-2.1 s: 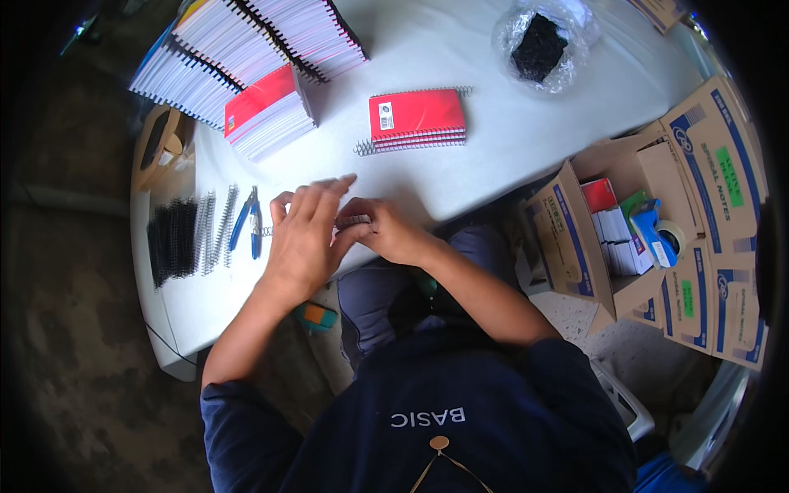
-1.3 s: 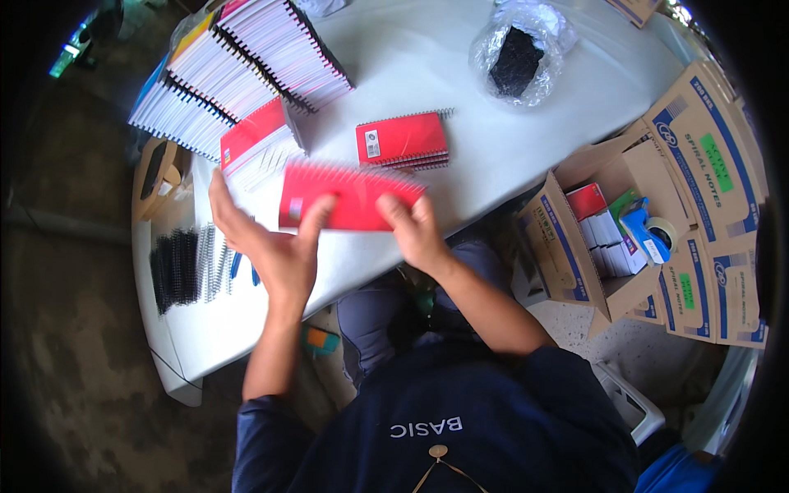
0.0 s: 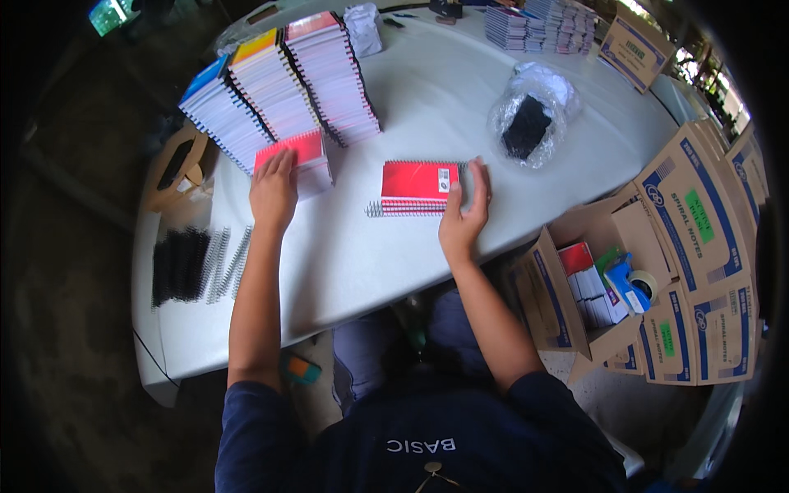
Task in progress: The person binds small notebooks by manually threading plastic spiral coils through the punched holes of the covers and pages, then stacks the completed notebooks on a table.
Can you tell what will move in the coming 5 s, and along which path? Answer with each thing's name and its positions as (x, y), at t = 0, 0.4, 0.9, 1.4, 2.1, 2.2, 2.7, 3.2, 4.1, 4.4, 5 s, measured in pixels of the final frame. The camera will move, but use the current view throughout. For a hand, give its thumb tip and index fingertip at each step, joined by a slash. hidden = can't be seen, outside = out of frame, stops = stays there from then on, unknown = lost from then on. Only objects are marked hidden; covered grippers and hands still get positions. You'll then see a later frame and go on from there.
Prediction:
small red notebook: (290, 153) (370, 232) (362, 256) (366, 254) (368, 254) (369, 256) (370, 260) (362, 275) (364, 292) (361, 279) (362, 271)
black spiral coil: hidden hidden (240, 257) (237, 254) (300, 253) (300, 253) (298, 253) (319, 260) (331, 277) (338, 268) (342, 265)
left hand: (294, 170)/(289, 149) (330, 246)/(297, 210) (244, 243)/(230, 238) (250, 234)/(252, 237) (321, 239)/(318, 251) (321, 243)/(314, 249) (326, 269)/(325, 239) (374, 350)/(351, 291) (392, 360)/(370, 301) (401, 358)/(379, 293) (384, 283)/(387, 260)
right hand: (460, 182)/(479, 164) (395, 219)/(380, 203) (374, 260)/(361, 246) (380, 257)/(366, 242) (381, 258)/(370, 240) (381, 259)/(370, 242) (379, 262)/(368, 248) (379, 276)/(366, 257) (371, 296)/(359, 277) (367, 291)/(356, 266) (365, 280)/(358, 270)

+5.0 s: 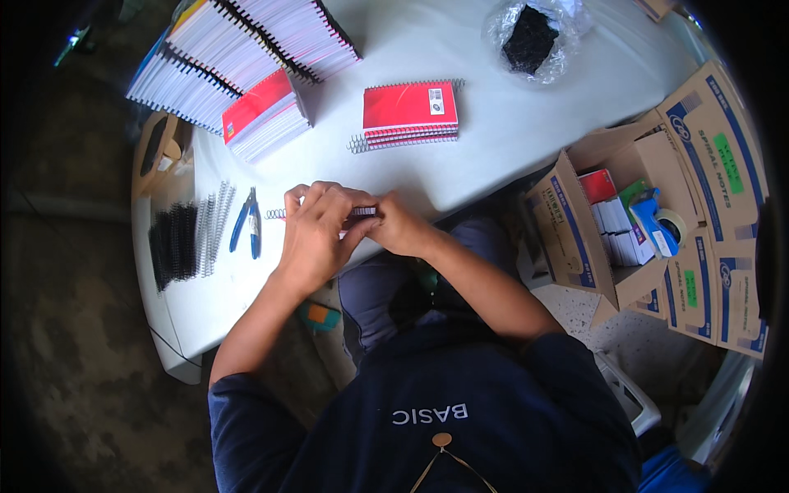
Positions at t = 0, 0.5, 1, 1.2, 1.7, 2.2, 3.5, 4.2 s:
small red notebook: (345, 216) (347, 215) (348, 213) (393, 132) (408, 105) stops
small red notebook: (256, 105) (256, 105) (256, 105) (256, 105) (256, 105) (256, 105) (326, 165) (359, 188)
black spiral coil: (319, 213) (320, 213) (323, 216) (387, 117) (412, 83) stops
left hand: (370, 228)/(369, 201) (367, 225)/(367, 207) (365, 216)/(366, 195) (347, 142)/(338, 116) (389, 138)/(359, 110) (383, 150)/(388, 73) (288, 194)/(296, 162) (324, 208)/(331, 175)
right hand: (352, 225)/(342, 214) (347, 223)/(345, 213) (351, 223)/(344, 203) (419, 134)/(421, 107) (442, 127)/(454, 96) (428, 143)/(421, 68) (365, 121)/(332, 144) (380, 133)/(340, 149)

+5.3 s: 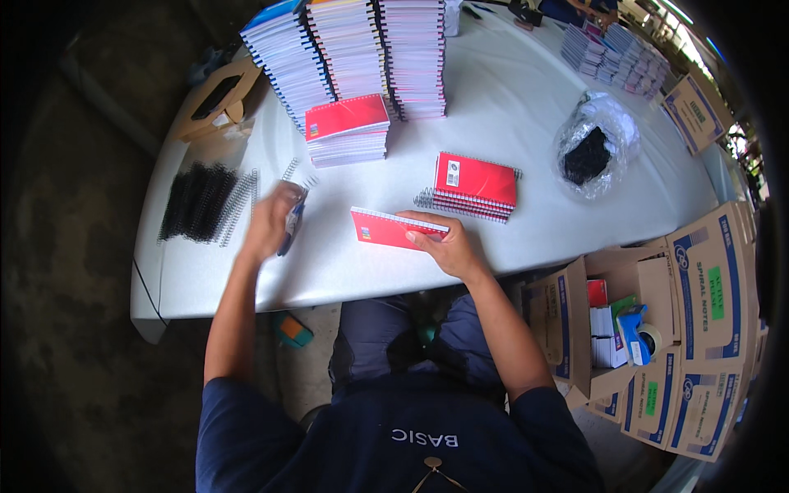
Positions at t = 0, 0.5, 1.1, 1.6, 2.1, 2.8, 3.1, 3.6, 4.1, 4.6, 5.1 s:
small red notebook: (397, 230) (396, 232) (396, 239) (368, 280) (381, 283) (324, 290) (386, 242) (376, 256) (366, 266) (374, 258) (368, 250)
black spiral coil: (290, 205) (314, 221) (319, 222) (310, 259) (335, 254) (347, 230) (352, 220) (343, 228) (339, 243) (350, 252) (360, 238)
left hand: (290, 193)/(291, 197) (333, 208)/(331, 234) (356, 231)/(353, 195) (357, 278)/(299, 230) (389, 315)/(349, 244) (362, 143)/(361, 107) (399, 194)/(376, 206) (390, 291)/(355, 223) (389, 318)/(364, 247) (392, 273)/(403, 240) (403, 274)/(398, 233)
right hand: (409, 236)/(399, 217) (407, 235)/(397, 219) (406, 243)/(396, 225) (396, 281)/(377, 263) (395, 282)/(382, 263) (338, 303)/(329, 290) (393, 242)/(387, 231) (389, 265)/(379, 242) (379, 278)/(365, 254) (383, 262)/(377, 244) (382, 259)/(376, 246)

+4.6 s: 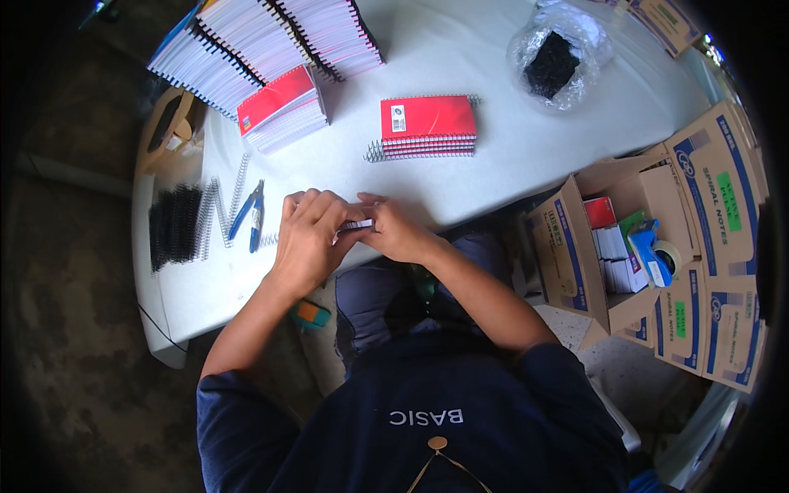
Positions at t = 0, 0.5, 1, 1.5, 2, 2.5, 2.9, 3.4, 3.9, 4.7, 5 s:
small red notebook: (345, 228) (338, 222) (344, 222) (345, 222) (345, 227) (343, 225) (386, 142) (426, 116) stops
small red notebook: (275, 99) (275, 99) (275, 99) (275, 99) (275, 99) (275, 99) (275, 99) (275, 99) (275, 99) (361, 195) (364, 199)
black spiral coil: (311, 232) (316, 214) (317, 215) (318, 217) (319, 216) (320, 221) (405, 117) (431, 96) stops
left hand: (358, 241)/(357, 205) (369, 239)/(349, 199) (367, 227)/(367, 213) (361, 225)/(366, 210) (360, 230)/(363, 211) (365, 231)/(359, 216) (341, 158)/(276, 118) (429, 130)/(416, 113) (365, 106)/(345, 97) (331, 210)/(326, 187) (237, 173)/(229, 164)
right hand: (350, 231)/(339, 215) (347, 229)/(339, 217) (345, 228)/(337, 217) (343, 229)/(338, 218) (346, 225)/(344, 223) (350, 231)/(349, 227) (410, 154)/(396, 143) (479, 105)/(467, 97) (468, 101)/(470, 101) (373, 190)/(363, 173) (372, 200)/(358, 185)

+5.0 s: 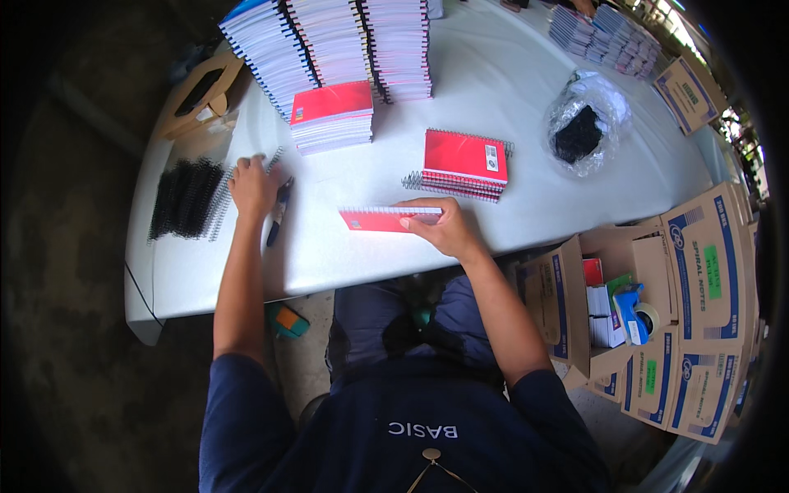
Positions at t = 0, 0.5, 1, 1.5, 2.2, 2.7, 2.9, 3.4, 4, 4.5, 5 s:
small red notebook: (390, 221) (392, 216) (392, 219) (392, 220) (390, 228) (376, 255) (391, 249) (394, 234) (393, 230) (392, 235) (384, 260)
black spiral coil: (258, 179) (308, 218) (305, 226) (305, 202) (309, 206) (321, 230) (325, 232) (314, 223) (313, 218) (320, 211) (315, 236)
left hand: (269, 163)/(263, 152) (327, 202)/(327, 214) (335, 180)/(329, 215) (342, 197)/(334, 200) (344, 222)/(349, 193) (370, 268)/(315, 211) (361, 244)/(331, 191) (335, 223)/(328, 221) (330, 206)/(322, 223) (371, 244)/(358, 186) (376, 299)/(344, 242)
right hand: (402, 223)/(392, 206) (402, 221)/(392, 203) (404, 224)/(391, 206) (403, 224)/(391, 206) (402, 232)/(390, 212) (384, 260)/(371, 240) (396, 253)/(385, 235) (406, 237)/(395, 221) (407, 233)/(396, 218) (403, 242)/(393, 221) (394, 262)/(378, 242)

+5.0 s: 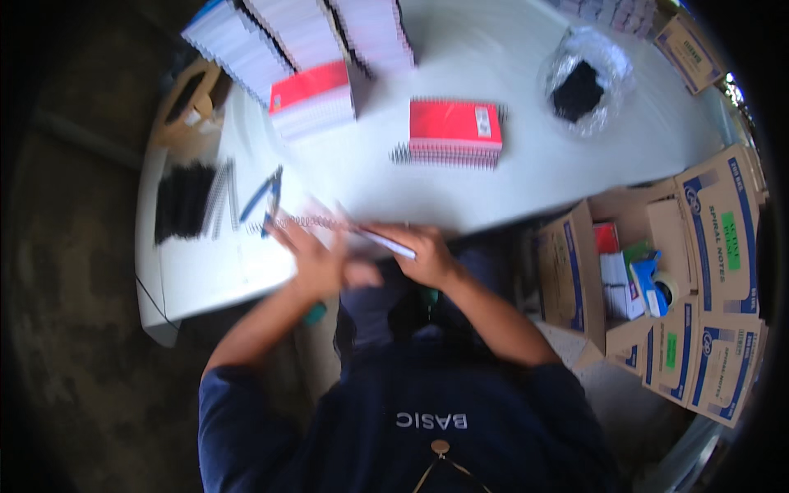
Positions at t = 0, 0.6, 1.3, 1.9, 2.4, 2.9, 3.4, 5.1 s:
small red notebook: (376, 239) (375, 247) (375, 239) (364, 212) (376, 213) (393, 212) (463, 118) (456, 119)
small red notebook: (309, 85) (309, 85) (309, 85) (309, 85) (309, 85) (309, 85) (309, 85) (359, 133)
black spiral coil: (304, 222) (323, 225) (335, 220) (354, 199) (354, 204) (390, 182) (468, 95) (462, 100)
left hand: (376, 280)/(334, 224) (393, 280)/(345, 211) (401, 261)/(344, 182) (399, 260)/(380, 210) (396, 226)/(396, 201) (396, 200)/(397, 171) (429, 144)/(409, 112) (344, 162)/(358, 140)
right hand: (388, 240)/(367, 221) (376, 248)/(362, 222) (373, 242)/(361, 216) (373, 219)/(365, 201) (371, 221)/(364, 210) (405, 200)/(402, 177) (493, 150)/(510, 118) (437, 132)/(403, 135)

